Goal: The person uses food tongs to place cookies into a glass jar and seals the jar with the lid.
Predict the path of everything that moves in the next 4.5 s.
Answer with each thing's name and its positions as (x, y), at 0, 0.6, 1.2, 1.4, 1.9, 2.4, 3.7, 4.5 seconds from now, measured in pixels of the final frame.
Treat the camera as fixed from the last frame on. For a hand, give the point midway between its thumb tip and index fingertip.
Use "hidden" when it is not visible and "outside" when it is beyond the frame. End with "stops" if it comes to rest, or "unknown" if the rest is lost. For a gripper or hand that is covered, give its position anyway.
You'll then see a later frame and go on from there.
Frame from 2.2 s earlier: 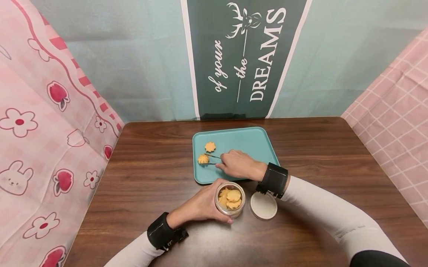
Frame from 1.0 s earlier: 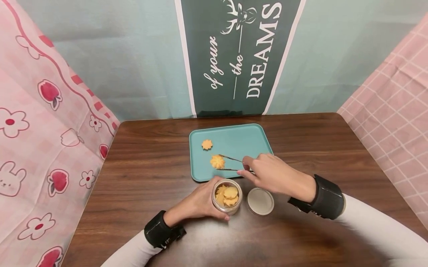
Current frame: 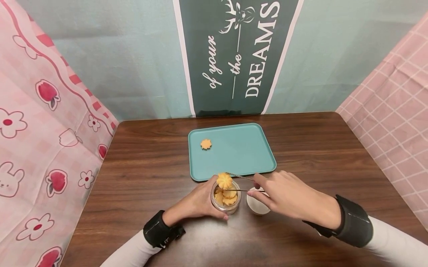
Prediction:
yellow flower-shaped cookie: (225, 181) (223, 191) stops
metal food tongs: (253, 185) (254, 189) (249, 174) (249, 171) (248, 159) (246, 154) (235, 145) (229, 144)
right hand: (259, 194) (259, 196) (254, 182) (252, 178) (253, 167) (251, 161) (238, 152) (233, 152)

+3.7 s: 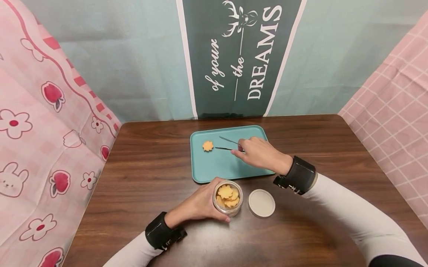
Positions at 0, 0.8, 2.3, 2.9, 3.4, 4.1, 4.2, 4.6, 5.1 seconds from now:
golden flower-shaped cookie: (208, 146) (208, 146) (206, 148) (205, 149) (204, 151) (209, 150) (210, 150) (213, 152) (220, 156)
metal food tongs: (237, 147) (231, 146) (225, 149) (224, 150) (224, 152) (229, 152) (230, 152) (235, 153) (246, 159)
right hand: (241, 153) (235, 153) (229, 155) (227, 157) (228, 158) (235, 159) (236, 159) (242, 161) (255, 167)

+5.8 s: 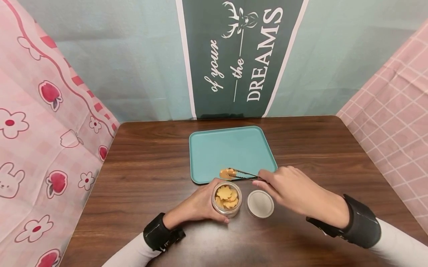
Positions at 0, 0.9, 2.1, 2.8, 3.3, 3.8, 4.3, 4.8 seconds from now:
golden flower-shaped cookie: (227, 174) (231, 202) stops
metal food tongs: (256, 177) (261, 193) (279, 172) (285, 172) (284, 173) stops
right hand: (266, 188) (266, 202) (282, 180) (289, 180) stops

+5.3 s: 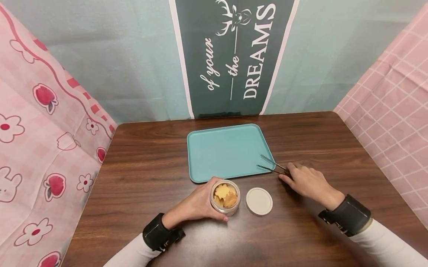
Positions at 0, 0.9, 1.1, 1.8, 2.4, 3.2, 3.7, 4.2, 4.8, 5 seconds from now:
round white jar lid: (259, 201) (259, 201) (259, 201) (259, 201) (259, 201) (258, 201) (259, 188) (244, 191) (229, 194) (225, 195)
right hand: (291, 176) (292, 181) (294, 181) (276, 189) (257, 212) (258, 208) (259, 195) (245, 198) (229, 203) (223, 203)

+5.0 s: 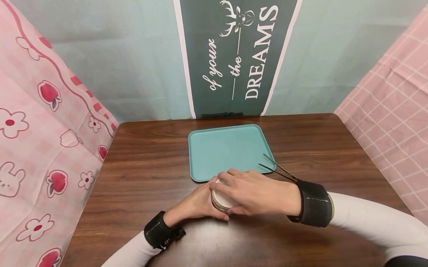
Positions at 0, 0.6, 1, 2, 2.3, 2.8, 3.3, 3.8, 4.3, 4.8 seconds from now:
right hand: (225, 202) (223, 197) (221, 193) (228, 202) (227, 200) (223, 197) (232, 200) (228, 200) (228, 204) (229, 203)

